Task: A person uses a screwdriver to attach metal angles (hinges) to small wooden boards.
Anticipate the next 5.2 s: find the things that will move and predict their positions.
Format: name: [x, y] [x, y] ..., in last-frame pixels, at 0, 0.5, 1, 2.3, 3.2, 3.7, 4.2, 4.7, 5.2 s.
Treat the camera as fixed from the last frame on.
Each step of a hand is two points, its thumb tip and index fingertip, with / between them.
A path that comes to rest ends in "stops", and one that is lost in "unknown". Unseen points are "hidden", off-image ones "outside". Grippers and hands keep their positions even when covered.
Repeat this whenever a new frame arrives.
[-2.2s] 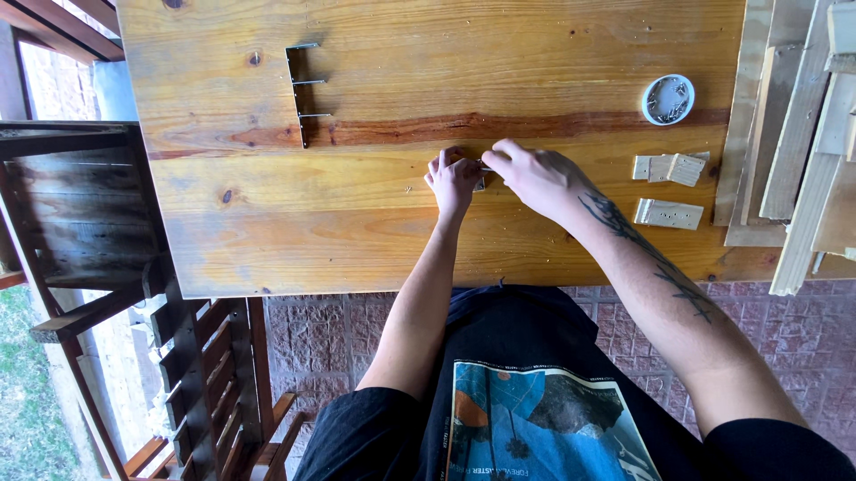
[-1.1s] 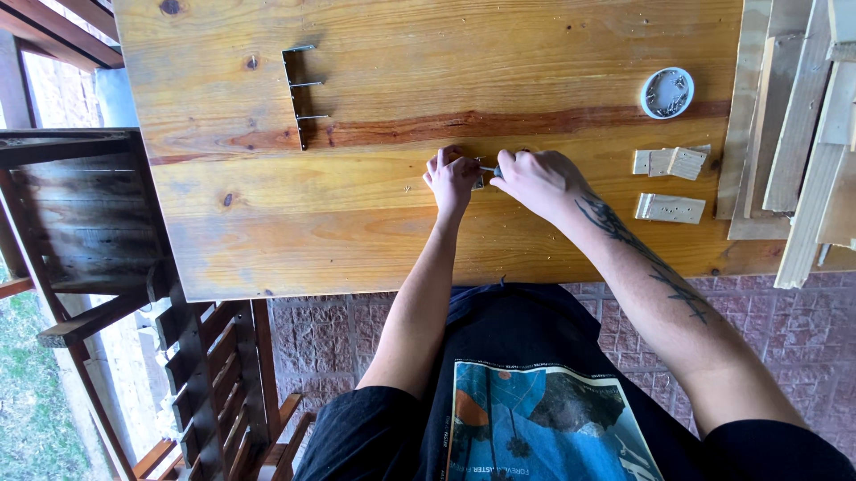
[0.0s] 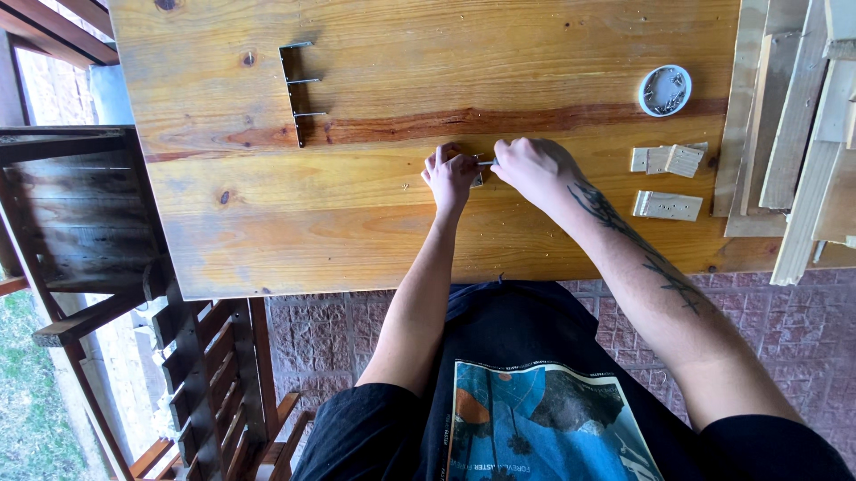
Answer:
screwdriver with green and black handle: [492, 162] [483, 160] [490, 164] [568, 197] stops
small wooden piece with metal angle: [475, 172] [475, 173] [476, 171] [459, 183] [459, 183] [445, 180] [434, 184] [480, 180] [491, 172]
rectangular wooden board with holes: [669, 206] [669, 206] [669, 206] [669, 206] [613, 218] [500, 175] stops
left hand: [482, 168]/[475, 163] [480, 170]/[474, 163] [480, 168]/[473, 163] [562, 234]/[580, 211] [581, 234]/[601, 192] [469, 201]/[467, 172] [435, 204]/[424, 165] [476, 186]/[468, 201] [487, 181]/[483, 181]
right hand: [507, 164]/[508, 160] [501, 167]/[497, 162] [501, 162]/[500, 161] [666, 227]/[697, 204] [627, 235]/[634, 206] [514, 189]/[516, 164] [450, 187]/[450, 185] [504, 180]/[501, 178] [512, 173]/[512, 170]

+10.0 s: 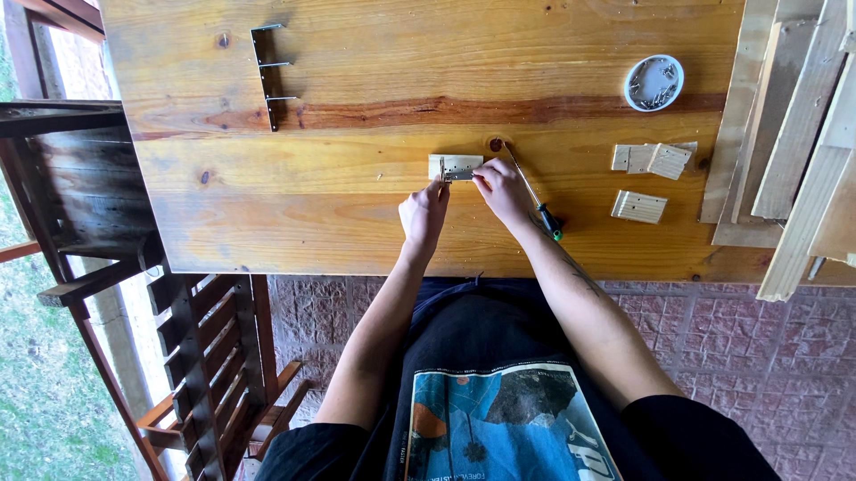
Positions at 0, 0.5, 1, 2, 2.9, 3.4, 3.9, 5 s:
left hand: [446, 185]/[442, 184] [445, 185]/[441, 183] [448, 187]/[443, 184] outside [654, 364]/[666, 341] [528, 197]/[535, 185] [475, 206]/[467, 178] [468, 207]/[472, 173]
right hand: [474, 176]/[473, 173] [476, 179]/[474, 174] [478, 178]/[476, 175] [592, 158]/[592, 165] [678, 75]/[676, 73] [550, 160]/[553, 159] [484, 185]/[481, 181] [481, 174]/[479, 174]

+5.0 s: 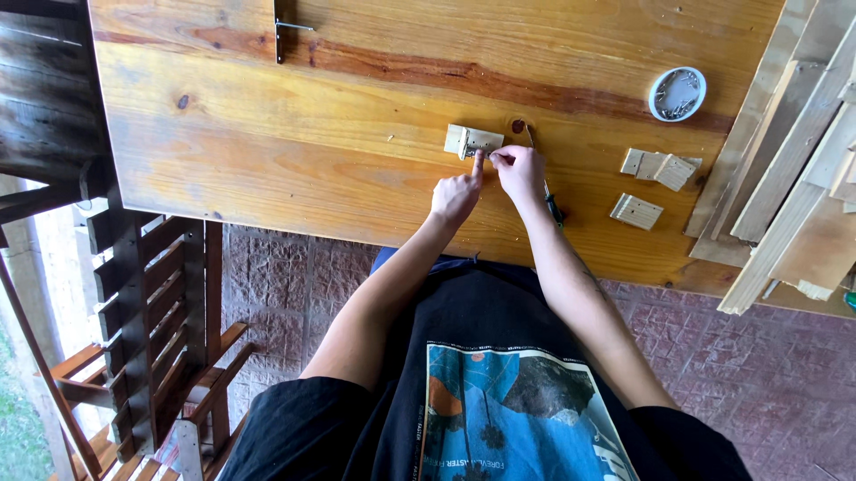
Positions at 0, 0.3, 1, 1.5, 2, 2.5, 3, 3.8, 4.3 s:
screwdriver with green and black handle: [544, 180] [544, 180] [544, 180] [539, 184] [539, 192] [533, 191] [531, 193] [530, 191] [519, 171]
left hand: [469, 186]/[480, 151] [479, 166]/[484, 154] [486, 160]/[484, 159] stops
right hand: [493, 154]/[491, 153] [491, 153]/[488, 154] [490, 154]/[489, 157] [541, 207]/[555, 205] [549, 204]/[551, 193] [542, 203]/[549, 194] [538, 205]/[545, 194] [536, 203]/[543, 191] [527, 187]/[520, 181]

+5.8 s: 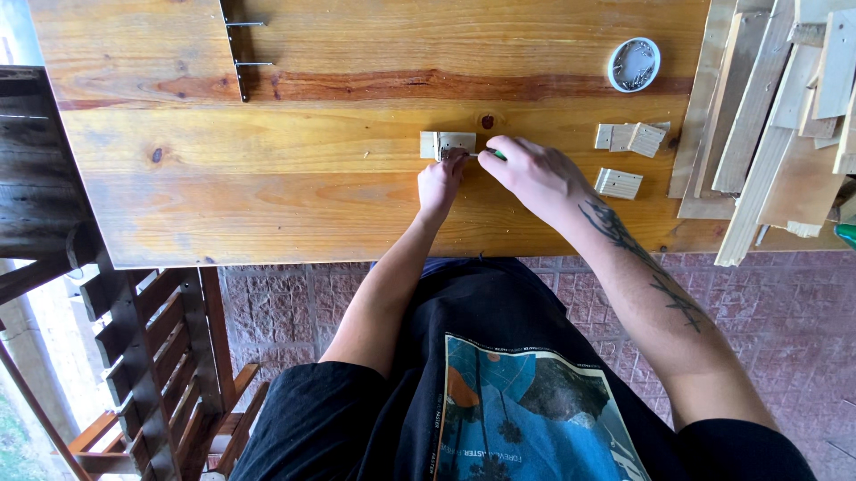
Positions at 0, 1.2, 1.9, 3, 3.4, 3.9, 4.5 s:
right hand: [486, 171]/[491, 157] [496, 175]/[505, 159] [494, 174]/[493, 156] [495, 185]/[501, 172] [511, 185]/[505, 174] [501, 171]/[514, 151] [494, 177]/[497, 170]

